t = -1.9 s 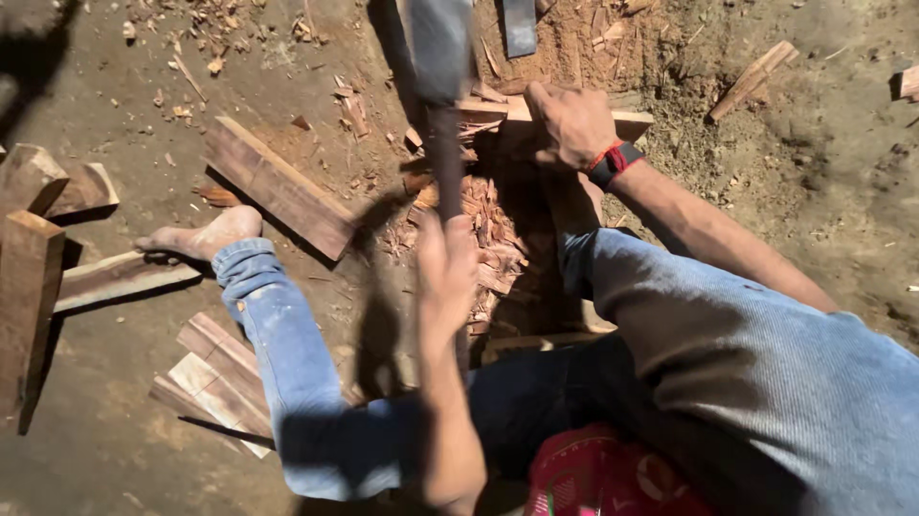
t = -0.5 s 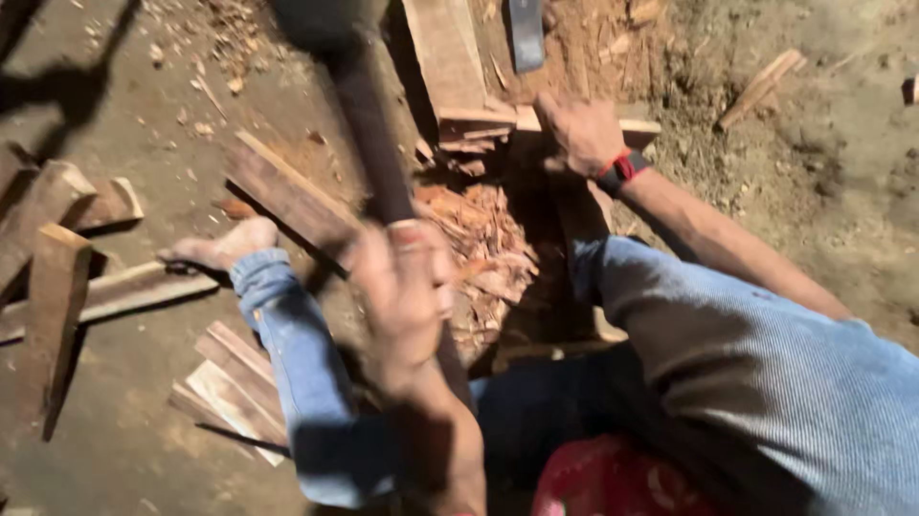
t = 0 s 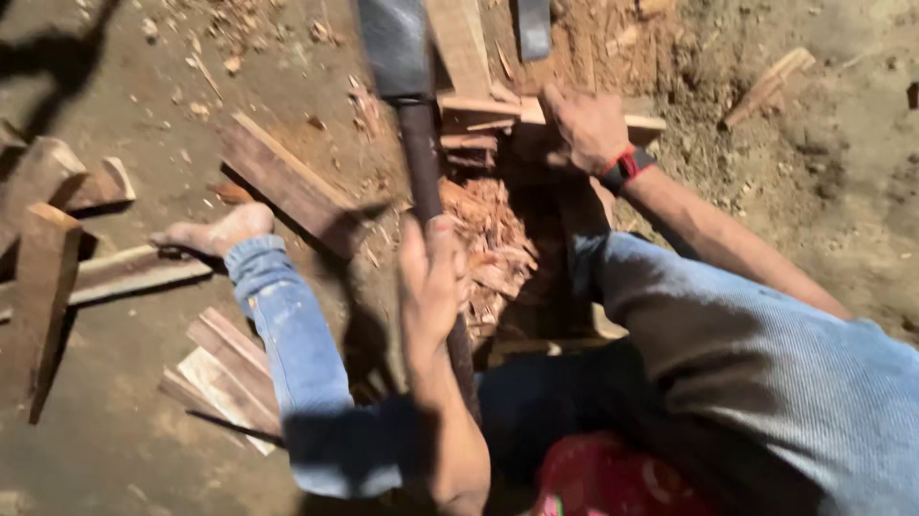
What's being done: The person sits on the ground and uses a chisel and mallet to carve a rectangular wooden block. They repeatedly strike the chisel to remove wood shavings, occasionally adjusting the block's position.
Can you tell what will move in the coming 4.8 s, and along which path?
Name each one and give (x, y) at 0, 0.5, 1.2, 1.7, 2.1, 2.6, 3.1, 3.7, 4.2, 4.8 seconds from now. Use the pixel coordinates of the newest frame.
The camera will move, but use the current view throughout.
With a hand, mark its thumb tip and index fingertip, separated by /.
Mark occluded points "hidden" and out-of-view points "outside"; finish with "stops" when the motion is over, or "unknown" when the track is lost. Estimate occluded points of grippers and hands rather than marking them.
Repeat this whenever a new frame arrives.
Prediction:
metal-headed adze with dark handle: (421, 165) (452, 183) (451, 193) (420, 204) (435, 198) (431, 176) (441, 141) (422, 131) (410, 140) (413, 133)
left hand: (444, 214)/(453, 224) (466, 210)/(472, 223) (459, 235)/(465, 241) (435, 239)/(448, 246) (451, 236)/(458, 244) (453, 239)/(459, 236) (467, 211)/(474, 208) (451, 215)/(459, 209) (439, 219)/(454, 206) (456, 232)/(454, 215)
right hand: (550, 157)/(555, 93) (548, 160)/(557, 101) (545, 139)/(551, 87) (530, 103)/(526, 54) (559, 54)/(557, 46) (544, 155)/(569, 91) (542, 154)/(566, 85) (542, 152)/(568, 93) (541, 154)/(567, 91) (538, 153)/(567, 99)

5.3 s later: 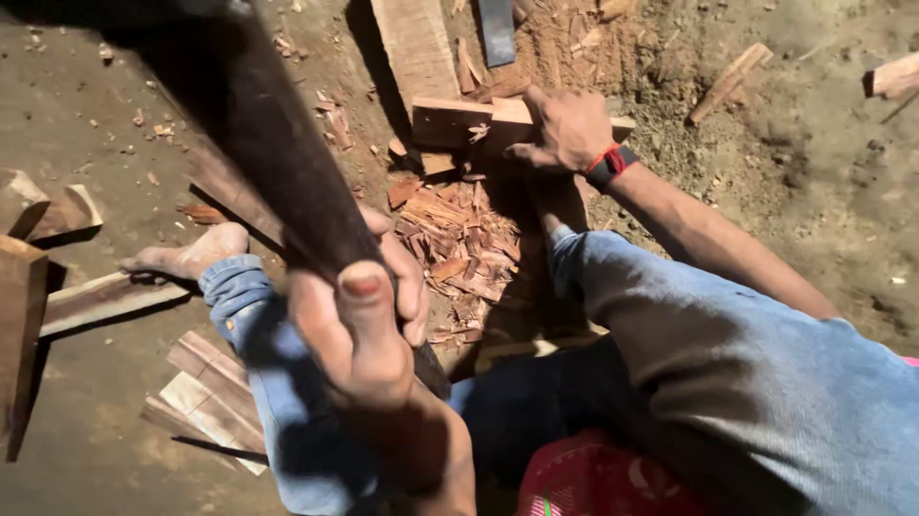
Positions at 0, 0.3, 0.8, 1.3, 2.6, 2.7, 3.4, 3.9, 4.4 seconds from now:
metal-headed adze with dark handle: (299, 179) (453, 168) (464, 173) (452, 168) (453, 175) (419, 154) (399, 163) (426, 188) (284, 173)
notched rectangular wooden block: (513, 128) (515, 125) (515, 126) (513, 129) (515, 120) (512, 124) (514, 123) (511, 110) (531, 79)
left hand: (374, 284)/(387, 245) (467, 199)/(468, 205) (469, 208)/(468, 205) (471, 215)/(472, 221) (464, 223)/(463, 222) (440, 233)/(440, 231) (422, 227)/(422, 225) (440, 227)/(445, 235) (345, 247)/(385, 230)
right hand: (515, 154)/(537, 98) (516, 149)/(535, 89) (512, 152)/(529, 94) (516, 157)/(535, 82) (508, 148)/(530, 95) (514, 153)/(537, 97) (514, 150)/(520, 85) (500, 127)/(507, 63) (505, 100)/(541, 28)

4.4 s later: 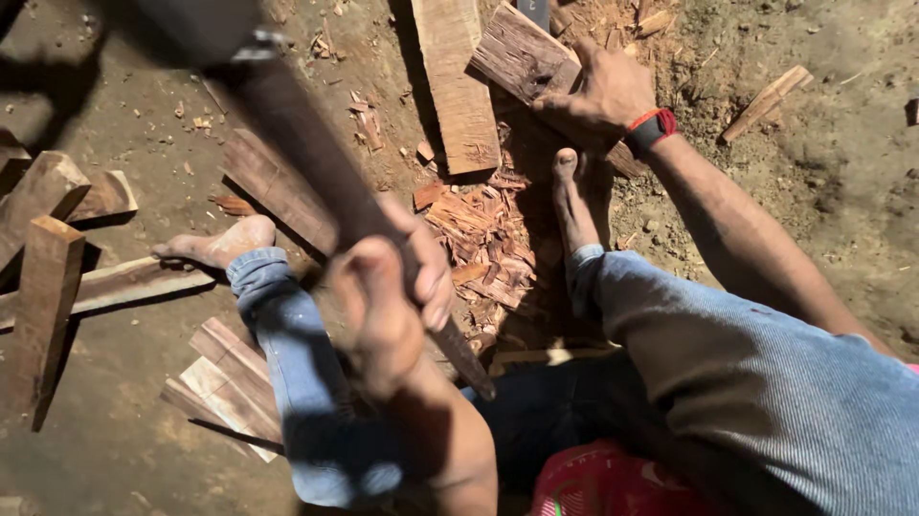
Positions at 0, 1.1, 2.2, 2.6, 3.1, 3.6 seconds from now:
metal-headed adze with dark handle: (327, 172) (445, 178) (451, 206) (430, 195) (387, 169) (379, 163)
notched rectangular wooden block: (563, 89) (563, 85) (564, 130) stops
left hand: (381, 247)/(418, 232) (456, 204)/(476, 228) (463, 242)/(475, 259) (455, 257)/(461, 259) (424, 248)/(438, 247) (421, 243)/(430, 233)
right hand: (536, 108)/(576, 38) (539, 97)/(579, 33) (566, 115)/(543, 88) (567, 158)/(574, 104) stops

